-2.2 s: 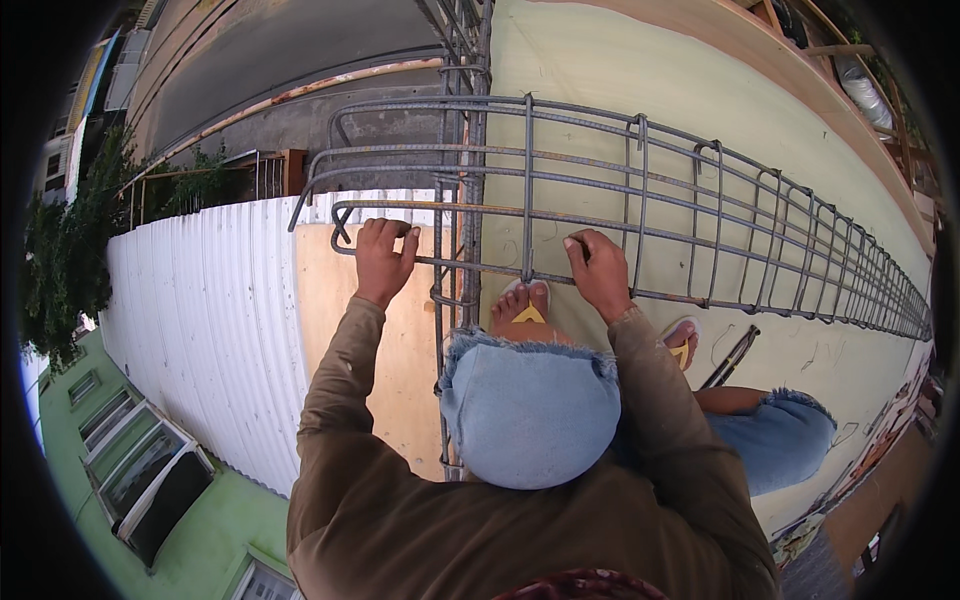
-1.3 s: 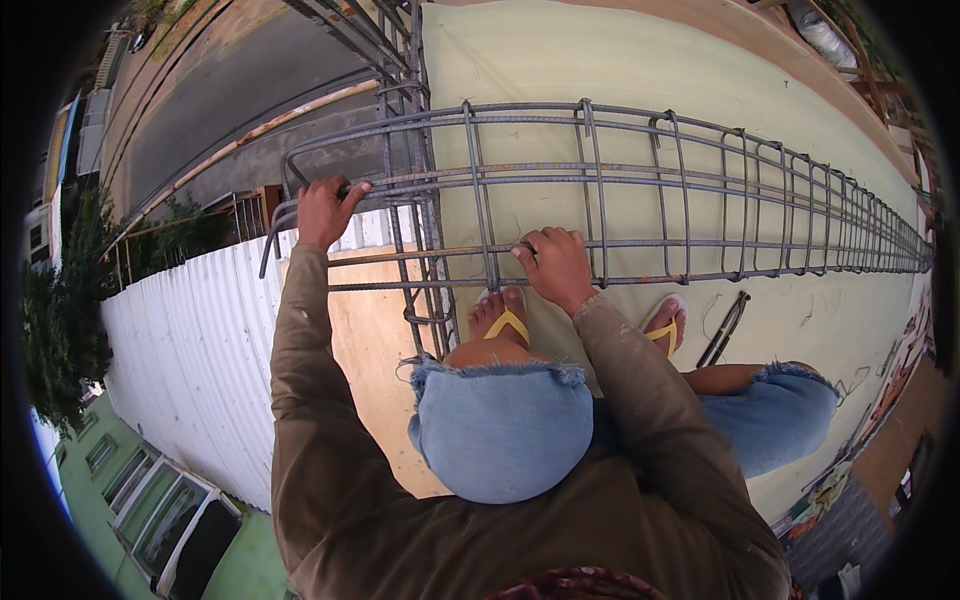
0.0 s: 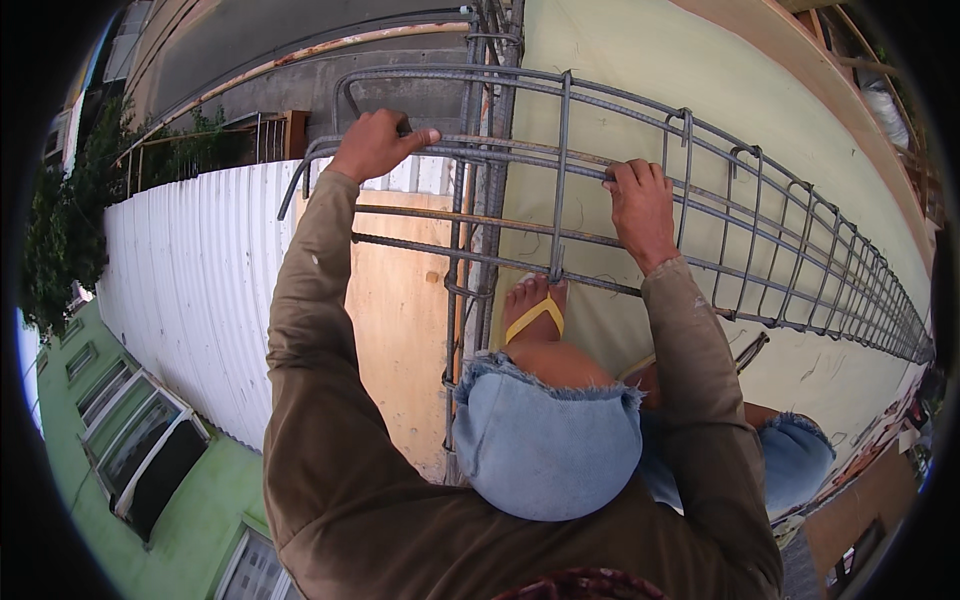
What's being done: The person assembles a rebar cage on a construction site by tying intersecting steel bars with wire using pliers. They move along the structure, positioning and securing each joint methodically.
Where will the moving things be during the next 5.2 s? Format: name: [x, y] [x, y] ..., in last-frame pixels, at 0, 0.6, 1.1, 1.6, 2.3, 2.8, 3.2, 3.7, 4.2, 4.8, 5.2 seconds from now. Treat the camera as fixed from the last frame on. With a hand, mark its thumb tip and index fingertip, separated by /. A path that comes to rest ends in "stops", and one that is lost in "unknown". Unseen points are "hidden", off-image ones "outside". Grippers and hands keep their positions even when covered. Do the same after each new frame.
grey hooked rebar rod: [675, 129] [675, 129] [675, 129] [675, 129] [675, 129] [680, 145] [676, 169] stops
rust-streaked hooked rebar rod: [667, 180] [669, 192] [677, 182] [667, 168] [680, 190] [681, 191] [678, 192] [678, 185] [679, 197] [721, 215] [716, 217]
grey rebar rod with long hook: [675, 198] [680, 211] [672, 229] [678, 224] stops
left hand: [439, 137]/[396, 145] [431, 148]/[393, 156] [441, 136]/[402, 143] [458, 125]/[419, 128] [444, 147]/[407, 154] [446, 149]/[411, 152] [446, 149]/[413, 148] [443, 141]/[409, 141] [435, 153]/[403, 149] [407, 148]/[384, 151] [399, 146]/[378, 147]
right hand: [610, 183]/[612, 174] [610, 197]/[612, 187] [600, 207]/[606, 196] [597, 167]/[604, 158] [608, 138]/[615, 119] [618, 125]/[618, 118] [615, 152]/[615, 145] [610, 170]/[614, 161] [609, 183]/[614, 177] [587, 184]/[599, 177] [584, 183]/[595, 183]

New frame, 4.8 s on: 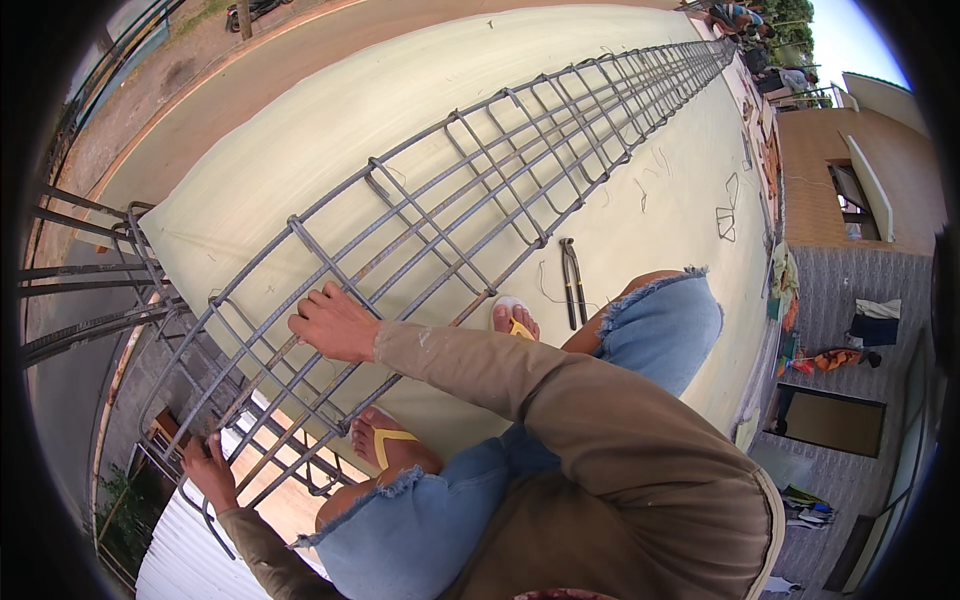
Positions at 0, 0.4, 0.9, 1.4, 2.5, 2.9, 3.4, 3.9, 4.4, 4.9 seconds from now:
grey hooked rebar rod: [405, 199] [405, 199] [405, 199] [405, 199] [351, 272] [347, 275] [349, 267] [353, 261] [338, 263] [342, 262]
rust-streaked hooked rebar rod: [415, 228] [413, 234] [378, 284] [407, 283] [417, 289] stops
grey rebar rod with long hook: [427, 249] [427, 249] [427, 249] [399, 279] [364, 358] stops
left hand: [211, 432]/[205, 445] [207, 436]/[201, 446] [233, 446]/[227, 456] [263, 449]/[249, 465] [297, 372]/[307, 384] [296, 366]/[307, 380] [224, 432]/[215, 436] [176, 452]/[199, 460] [171, 448]/[196, 467] [169, 445]/[196, 464]
right hand: [304, 343]/[304, 328] [301, 345]/[308, 334] [321, 353]/[328, 344] [348, 377]/[345, 346] [295, 327]/[297, 320] [297, 326]/[296, 318] [294, 313]/[295, 304] [290, 309]/[293, 301] [283, 303]/[284, 294] [284, 301]/[281, 290]

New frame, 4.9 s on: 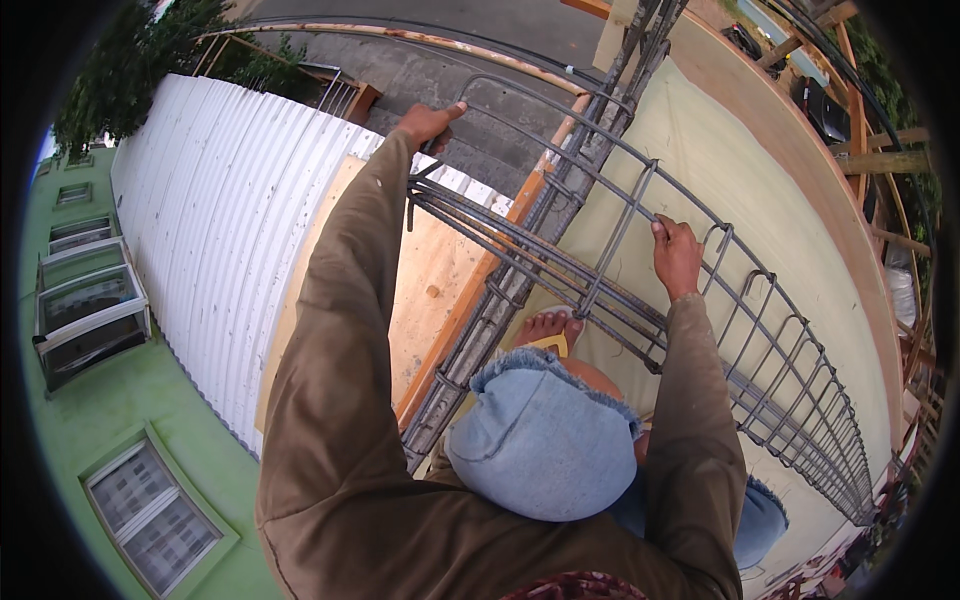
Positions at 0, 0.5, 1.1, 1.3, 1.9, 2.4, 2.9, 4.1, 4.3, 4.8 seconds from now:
grey hooked rebar rod: [713, 276] [709, 268] [701, 277] [697, 277] [696, 277] [696, 277] [696, 276] [661, 263] [668, 271] [711, 284]
thin tie wire: hidden hidden hidden hidden hidden hidden hidden hidden [727, 486] [807, 300]
left hand: [466, 106]/[446, 137] [460, 108]/[433, 132] [437, 112]/[415, 143] [433, 114]/[411, 147] [434, 117]/[410, 147] [434, 117]/[412, 148] [438, 113]/[416, 143] [420, 115]/[413, 137] [426, 115]/[413, 134] [675, 260]/[675, 254]
right hand: [656, 224]/[658, 218] [651, 222]/[654, 221] [642, 237]/[645, 235] [641, 239]/[644, 237] [625, 223]/[640, 216] [614, 217]/[618, 221] [621, 217]/[625, 212] [668, 456]/[671, 459] [708, 478]/[705, 480] [790, 342]/[787, 336]

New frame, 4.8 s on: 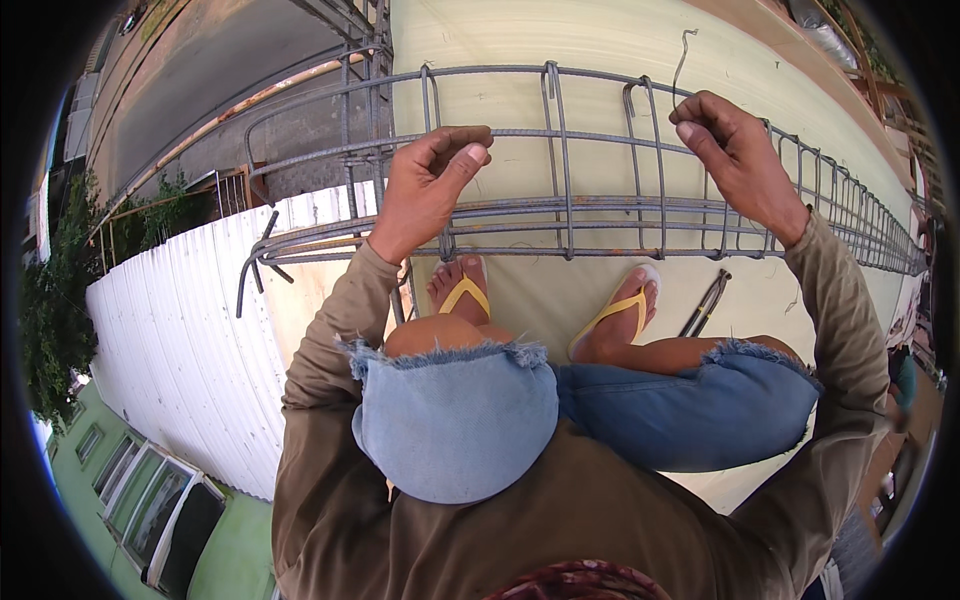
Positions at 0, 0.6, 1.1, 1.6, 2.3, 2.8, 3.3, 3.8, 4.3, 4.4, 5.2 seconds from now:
thin tie wire: [678, 75] [478, 207] [459, 195] [426, 209] [418, 183] [433, 131] [424, 128] [446, 109] [444, 117] stops
left hand: [471, 146]/[480, 138] [426, 171]/[447, 171] [412, 193]/[426, 188] [422, 194]/[430, 193] [417, 160]/[417, 160] [421, 160]/[427, 150] [431, 156]/[435, 138] [448, 127]/[459, 147] [445, 131]/[453, 141] [442, 132]/[451, 142] [439, 135]/[448, 151]
right hand: [690, 134]/[686, 129] [531, 221]/[538, 228] [479, 185]/[487, 196] [416, 214]/[415, 223] [418, 196]/[418, 188] [445, 115]/[443, 102] [418, 105]/[422, 103] [446, 92]/[456, 91] [438, 94]/[452, 98] [439, 98]/[451, 103] [439, 102]/[446, 106]

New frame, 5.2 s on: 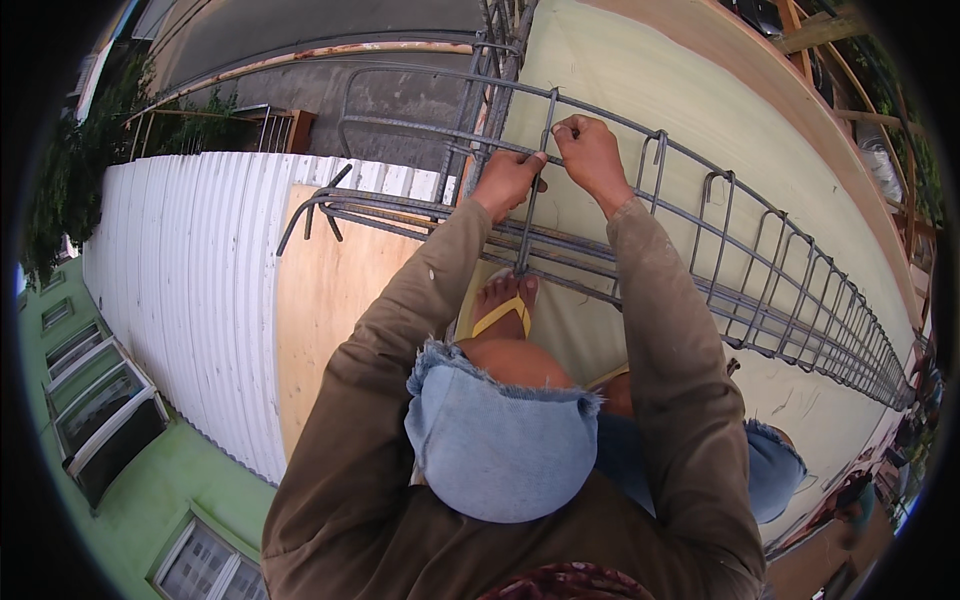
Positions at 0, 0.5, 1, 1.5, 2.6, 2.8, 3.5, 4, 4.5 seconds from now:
thin tie wire: [547, 145] [536, 138] [532, 159] [537, 158] [546, 152] [545, 155] stops
left hand: [544, 156]/[543, 174] [522, 168]/[527, 172] [509, 193]/[519, 196] [519, 187]/[528, 190] [531, 172]/[534, 175] [532, 165]/[533, 171] [542, 143]/[536, 166] [547, 140]/[540, 163] [538, 166]/[538, 173]
right hand: [557, 127]/[557, 132] [547, 109]/[550, 110] [539, 114]/[541, 115] [553, 127]/[555, 131] [555, 132]/[559, 138] [554, 137]/[558, 141] [557, 143]/[559, 148] [559, 162]/[560, 161] [562, 147]/[559, 150]

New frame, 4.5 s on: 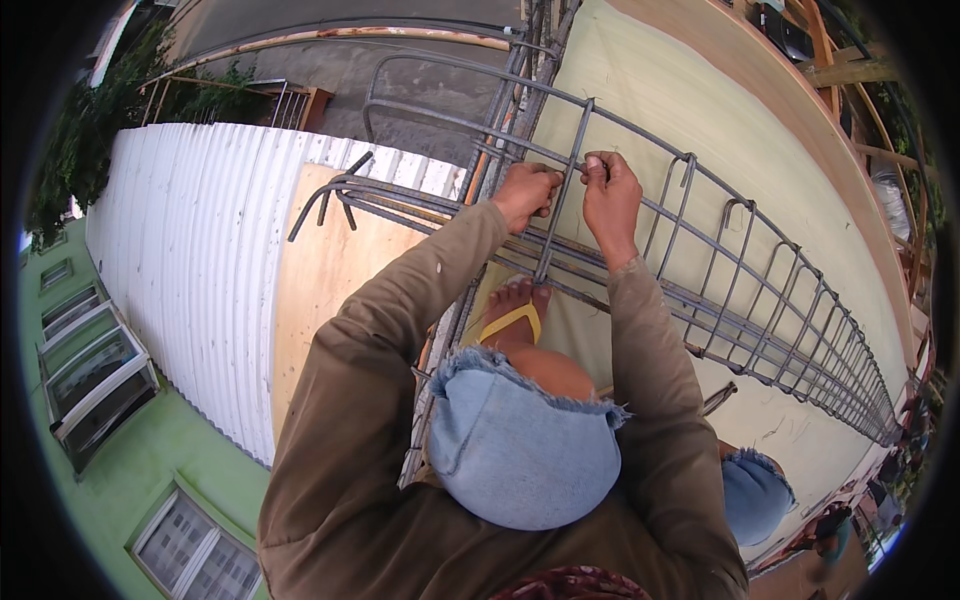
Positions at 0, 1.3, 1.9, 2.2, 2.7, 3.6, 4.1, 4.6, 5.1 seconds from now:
thin tie wire: [576, 169] [569, 170] [583, 164] [576, 158] [566, 160] [571, 154] [576, 155] [572, 159] [613, 207]
left hand: [564, 174]/[563, 181] [571, 167]/[559, 174] [572, 167]/[559, 173] [573, 167]/[558, 177] [556, 150]/[560, 162] [369, 97]/[365, 86] [378, 98]/[363, 118] [374, 103]/[354, 125] [360, 98]/[344, 126]
right hand: [592, 158]/[588, 161] [564, 169]/[559, 159] [593, 162]/[593, 165] [576, 143]/[580, 149] [574, 166]/[576, 161] [585, 164]/[585, 163] [586, 159]/[589, 160] [579, 156]/[586, 160] [757, 205]/[763, 199]

